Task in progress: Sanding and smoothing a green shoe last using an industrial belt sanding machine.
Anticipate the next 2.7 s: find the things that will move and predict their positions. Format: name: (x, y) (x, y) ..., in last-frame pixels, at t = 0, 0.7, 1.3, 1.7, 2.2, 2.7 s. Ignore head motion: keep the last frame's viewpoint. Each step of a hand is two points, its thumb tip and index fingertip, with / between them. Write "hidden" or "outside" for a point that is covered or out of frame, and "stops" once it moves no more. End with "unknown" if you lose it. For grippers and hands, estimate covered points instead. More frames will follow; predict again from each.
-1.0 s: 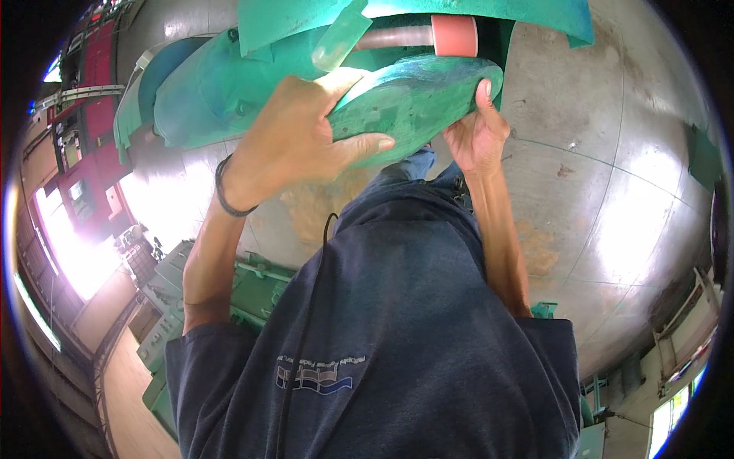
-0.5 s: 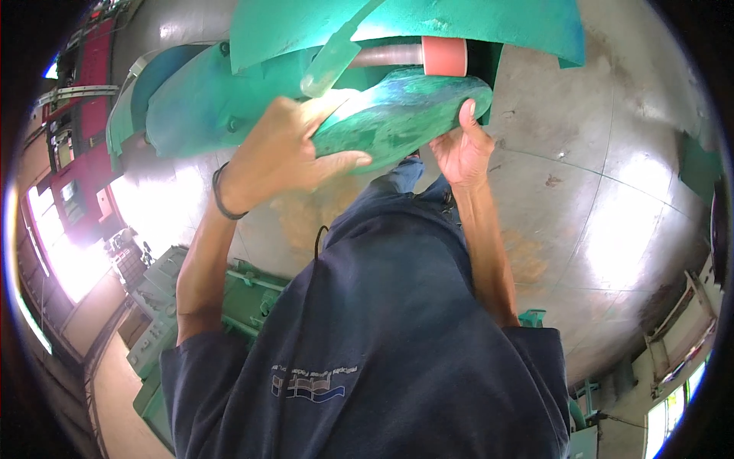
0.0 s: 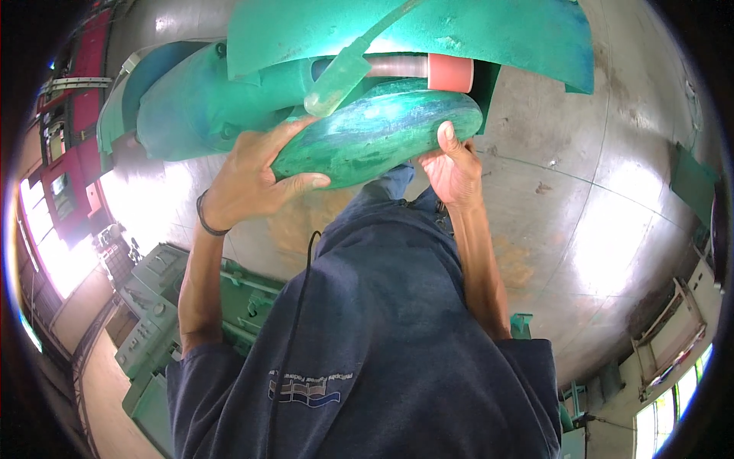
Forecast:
green shoe last: (378, 135) (380, 140) (387, 148) (394, 154) (411, 159) (428, 157)
left hand: (325, 183)/(320, 118) (335, 186)/(320, 125) (342, 202)/(328, 150) (358, 211)/(342, 162) (380, 218)/(363, 173) (412, 216)/(403, 169)
right hand: (449, 124)/(432, 100) (442, 124)/(430, 105) (440, 127)/(430, 113) (437, 130)/(429, 117) (441, 132)/(438, 115) (429, 157)/(450, 104)

